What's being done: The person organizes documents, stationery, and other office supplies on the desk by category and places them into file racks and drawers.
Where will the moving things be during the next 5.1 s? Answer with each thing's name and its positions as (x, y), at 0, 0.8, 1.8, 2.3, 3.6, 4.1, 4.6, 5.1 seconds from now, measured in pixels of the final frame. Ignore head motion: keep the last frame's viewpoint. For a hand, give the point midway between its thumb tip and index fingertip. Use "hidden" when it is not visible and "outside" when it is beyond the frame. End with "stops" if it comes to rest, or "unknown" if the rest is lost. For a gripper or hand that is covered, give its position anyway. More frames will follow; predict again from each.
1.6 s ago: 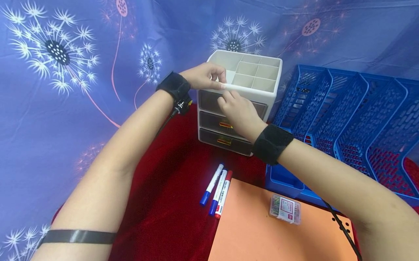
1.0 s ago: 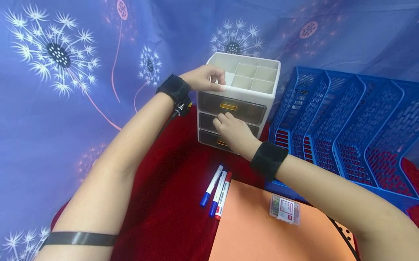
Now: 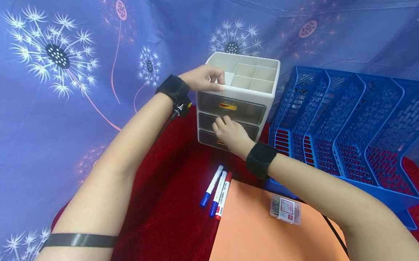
translucent gray drawer with gold handle: (226, 127) (226, 129) (225, 133) (223, 135) (220, 142) stops
right hand: (225, 129) (223, 134) (218, 144) (216, 145) (211, 155) (206, 171) (212, 188) (211, 193)

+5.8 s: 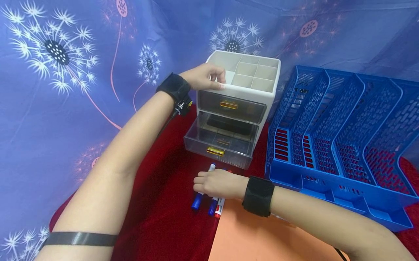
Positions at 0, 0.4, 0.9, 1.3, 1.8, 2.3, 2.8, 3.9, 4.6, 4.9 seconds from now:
white marker with blue cap: (204, 188) (196, 200) (192, 193) (203, 160) (227, 135) (225, 137) (225, 140) (225, 143) (233, 144) (233, 144)
right hand: (206, 194) (198, 206) (193, 198) (207, 160) (227, 137) (226, 139) (226, 142) (226, 146) (224, 142) (218, 154)

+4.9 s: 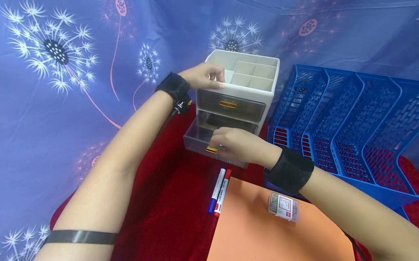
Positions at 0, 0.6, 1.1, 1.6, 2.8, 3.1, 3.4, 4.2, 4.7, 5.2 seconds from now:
white marker with blue cap: (217, 191) (217, 191) (217, 191) (218, 192) (208, 197) (208, 196) (207, 197) (206, 207) (209, 211) (213, 212)
right hand: (217, 153) (216, 184) (221, 193) (220, 198) (209, 201) (210, 204) (210, 205) (212, 214) (214, 218) (219, 218)

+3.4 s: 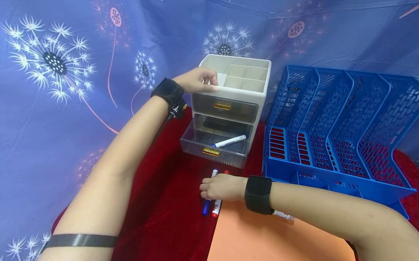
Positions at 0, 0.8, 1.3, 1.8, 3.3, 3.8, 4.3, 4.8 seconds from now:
white marker with blue cap: (210, 193) (210, 202) (213, 204) (218, 204) (219, 140) (219, 135) (217, 137) (216, 136)
right hand: (214, 201) (216, 209) (218, 212) (223, 211) (222, 141) (220, 137) stops

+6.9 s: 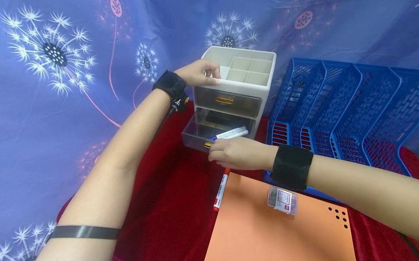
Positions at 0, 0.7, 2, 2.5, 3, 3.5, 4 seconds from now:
white marker with red cap: (222, 188) (221, 192) (217, 188) (211, 192) (210, 189) (207, 177) (210, 152)
right hand: (217, 166) (223, 196) (219, 194) (215, 198) (213, 195) (210, 184) (212, 156)

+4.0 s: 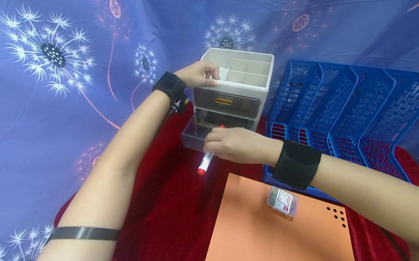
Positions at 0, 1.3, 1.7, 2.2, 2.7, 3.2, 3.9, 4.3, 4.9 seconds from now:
translucent gray drawer with gold handle: (200, 134) (200, 134) (200, 134) (200, 134) (200, 134) (200, 134) (209, 135) (212, 132) (217, 125)
white marker with red cap: (210, 152) (215, 130) (215, 132) (214, 133) (219, 131) stops
right hand: (212, 157) (217, 132) (218, 133) (218, 133) (222, 132) (210, 147) (210, 155) (210, 149) (217, 132)

